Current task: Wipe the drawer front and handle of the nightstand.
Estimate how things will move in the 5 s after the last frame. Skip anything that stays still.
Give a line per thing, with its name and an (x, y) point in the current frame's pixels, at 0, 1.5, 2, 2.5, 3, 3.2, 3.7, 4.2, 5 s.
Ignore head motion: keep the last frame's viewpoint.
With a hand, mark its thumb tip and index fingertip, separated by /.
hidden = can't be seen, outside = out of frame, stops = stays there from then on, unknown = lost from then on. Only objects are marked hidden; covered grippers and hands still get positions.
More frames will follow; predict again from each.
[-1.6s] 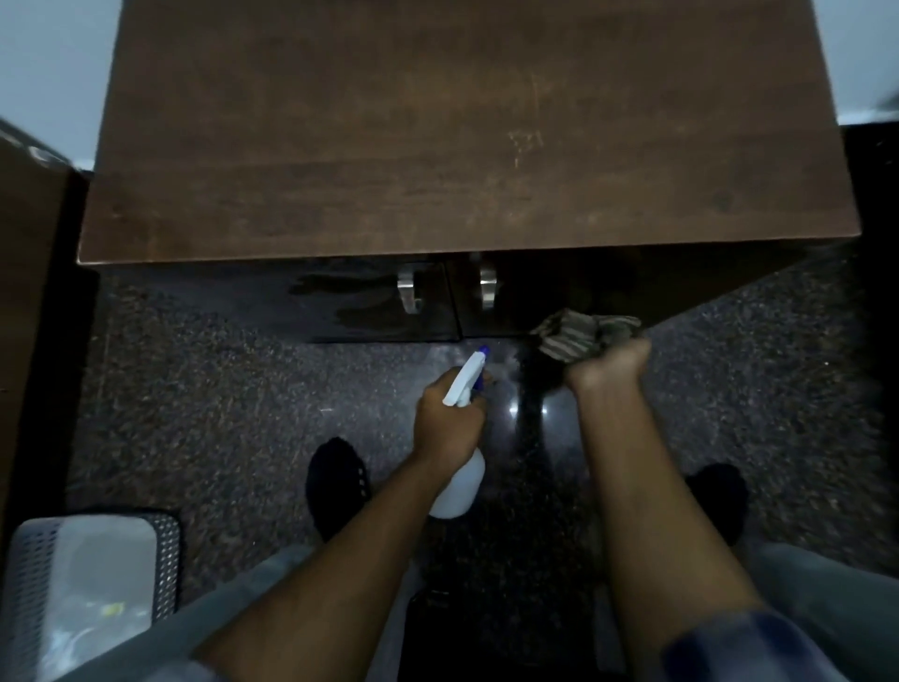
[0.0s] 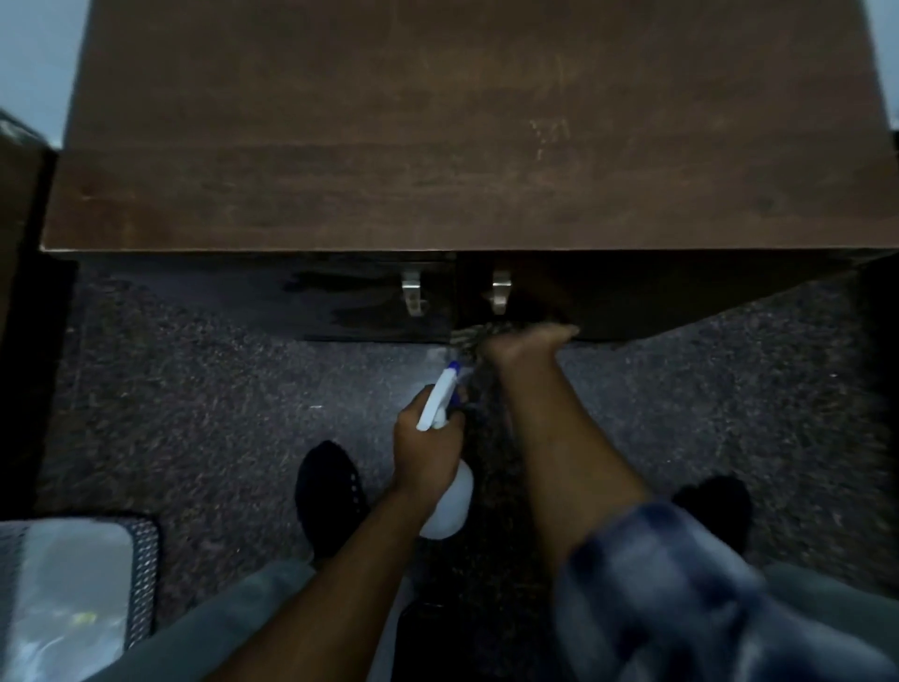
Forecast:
white spray bottle with blue nozzle: (441, 461) (351, 492) (309, 476) (307, 501) (301, 504) (309, 498) (321, 466) (266, 462) (280, 450)
striped cloth: (480, 336) (443, 382) (382, 308) (366, 279) (406, 295) (402, 301) (396, 310) (346, 338) (218, 290)
left hand: (453, 414)/(467, 387) (371, 426)/(375, 367) (323, 423)/(328, 394) (327, 433)/(317, 422) (313, 439)/(308, 425) (330, 439)/(327, 432) (325, 405)/(332, 370) (267, 396)/(249, 332) (265, 399)/(236, 349)
right hand: (564, 329)/(562, 353) (481, 365)/(426, 359) (494, 269)/(413, 265) (435, 274)/(386, 240) (450, 293)/(419, 256) (427, 332)/(415, 284) (413, 304)/(387, 275) (358, 348)/(371, 283) (326, 320)/(248, 301)

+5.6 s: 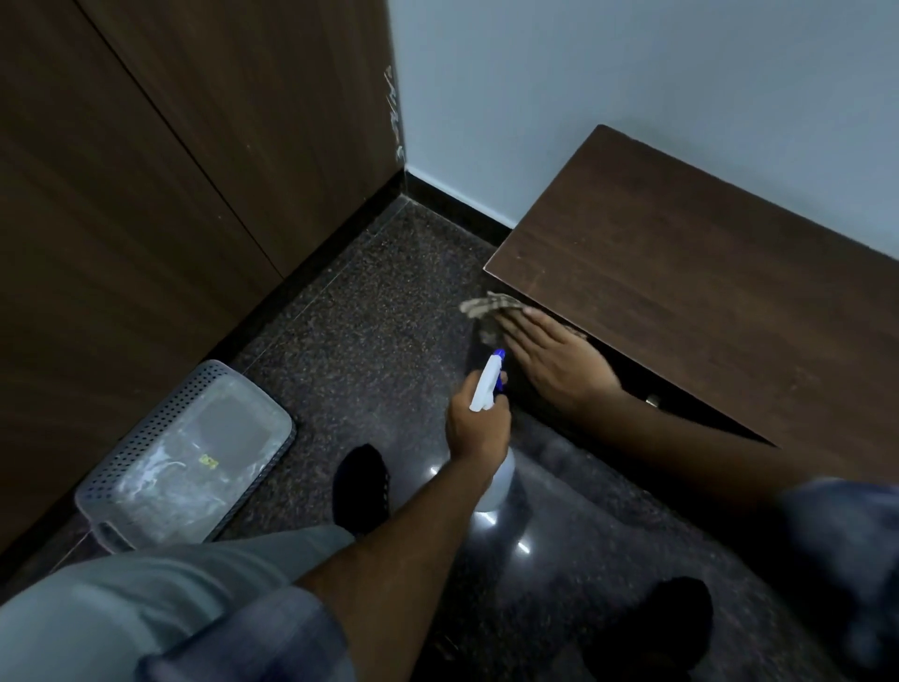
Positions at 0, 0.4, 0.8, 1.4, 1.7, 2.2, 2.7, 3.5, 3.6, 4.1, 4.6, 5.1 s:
white spray bottle with blue nozzle: (487, 439) (465, 408) (464, 455) (454, 425) (454, 427) (459, 440) (452, 420) (452, 449) (452, 445) (454, 430) (457, 435) (480, 467)
striped cloth: (492, 311) (503, 322) (564, 380) (490, 302) (489, 307) (540, 368) (503, 351) (488, 374) (499, 378) (484, 363) (452, 343) (559, 407)
left hand: (504, 401)/(506, 383) (479, 376)/(487, 363) (475, 415)/(486, 394) (463, 396)/(466, 379) (466, 393)/(467, 372) (472, 406)/(476, 401) (460, 394)/(458, 372) (459, 415)/(456, 394) (460, 412)/(458, 394) (459, 406)/(456, 397) (463, 406)/(456, 395) (484, 434)/(485, 405)
right hand: (522, 365)/(501, 322) (534, 379)/(513, 342) (595, 440)/(571, 397) (525, 348)/(513, 314) (523, 352)/(509, 312) (574, 411)/(551, 375) (534, 389)/(515, 359) (508, 408)/(488, 380) (517, 411)/(498, 383) (505, 401)/(486, 369) (479, 395)/(465, 366) (585, 445)/(561, 417)

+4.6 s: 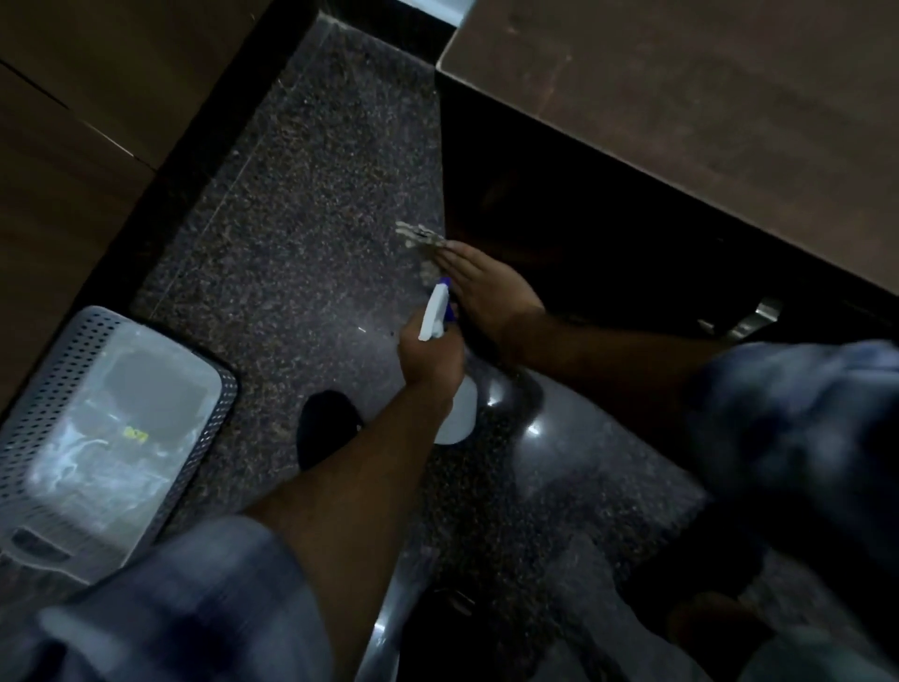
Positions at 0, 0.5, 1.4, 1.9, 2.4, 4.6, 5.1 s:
white spray bottle with blue nozzle: (444, 368) (479, 411) (497, 441) (514, 447) (487, 426) (669, 509) (683, 484)
striped cloth: (421, 239) (586, 317) (530, 298) (504, 289) (455, 272) (772, 458) outside
left hand: (447, 330)/(436, 314) (479, 367)/(478, 325) (521, 390)/(510, 364) (529, 409)/(532, 359) (500, 386)/(495, 346) (729, 479)/(736, 418) (731, 460)/(730, 414)
right hand: (469, 309)/(445, 270) (626, 368)/(589, 332) unknown

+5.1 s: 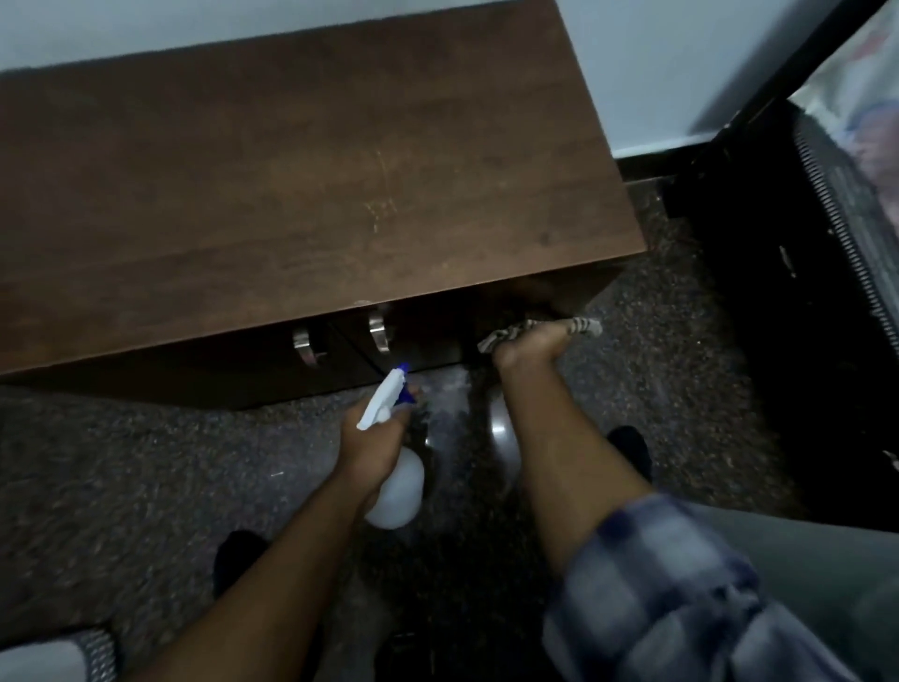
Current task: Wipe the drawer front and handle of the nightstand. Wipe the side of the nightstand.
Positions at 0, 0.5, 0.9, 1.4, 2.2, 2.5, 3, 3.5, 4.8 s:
white spray bottle with blue nozzle: (389, 454) (336, 496) (224, 552) (210, 532) (214, 398) (235, 254) (261, 241) (138, 228) outside
striped cloth: (482, 351) (522, 297) (296, 355) (330, 327) (471, 177) (526, 120) (540, 82) (292, 106) (62, 101)
left hand: (401, 419)/(395, 388) (340, 446)/(340, 401) (224, 487)/(187, 437) (211, 469)/(167, 414) (227, 282)/(247, 249) (248, 128)/(285, 104) (292, 119)/(295, 115) (158, 117)/(190, 98) outside

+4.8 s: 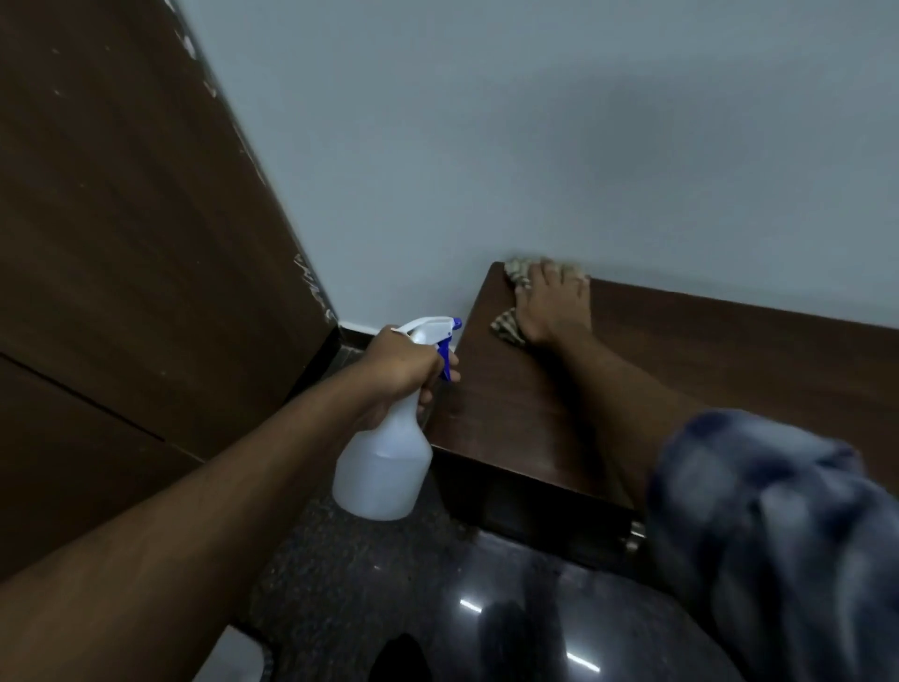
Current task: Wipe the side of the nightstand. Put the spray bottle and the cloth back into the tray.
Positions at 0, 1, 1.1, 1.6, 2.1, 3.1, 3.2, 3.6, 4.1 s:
white spray bottle with blue nozzle: (393, 433) (724, 576) (743, 554) (675, 522) (480, 508) outside outside hidden hidden
striped cloth: (531, 288) outside outside (836, 338) (525, 291) (618, 518) (621, 461) hidden hidden
left hand: (426, 377)/(450, 372) (795, 499)/(825, 496) (818, 483)/(847, 480) (730, 448)/(765, 445) (512, 423)/(541, 402) (380, 657)/(444, 580) (305, 632)/(374, 547) unknown
right hand: (525, 290)/(542, 274) outside outside (796, 358)/(831, 328) (502, 315)/(511, 283) (652, 485)/(619, 464) (698, 434)/(626, 412) unknown

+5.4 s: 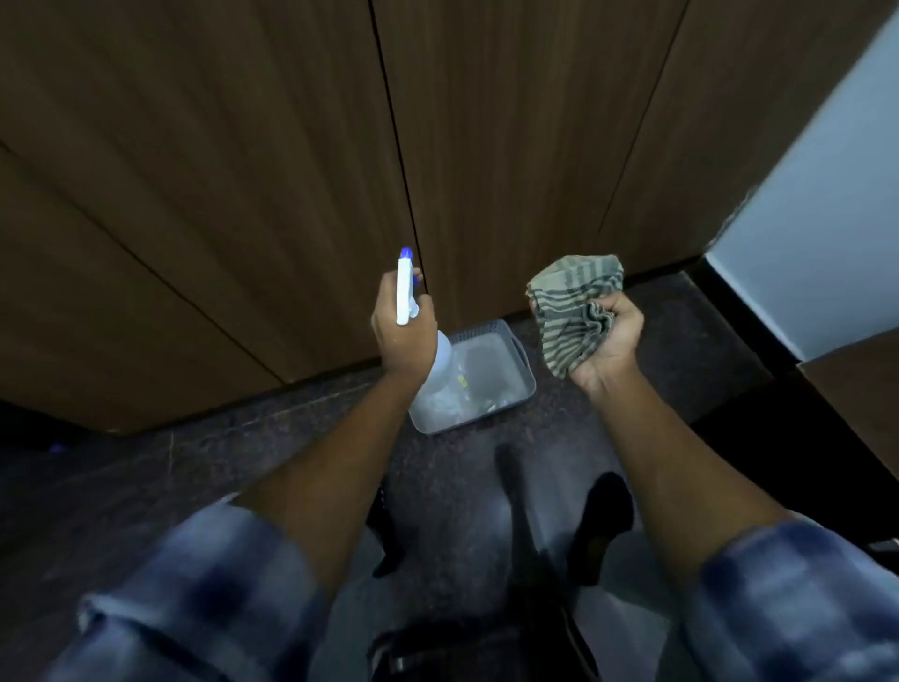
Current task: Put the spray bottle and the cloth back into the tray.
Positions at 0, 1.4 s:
white spray bottle with blue nozzle: (420, 330) (429, 363)
striped cloth: (573, 309) (475, 353)
left hand: (418, 303)/(418, 282) (444, 367)/(422, 350)
right hand: (588, 302)/(569, 279) (462, 383)/(467, 355)

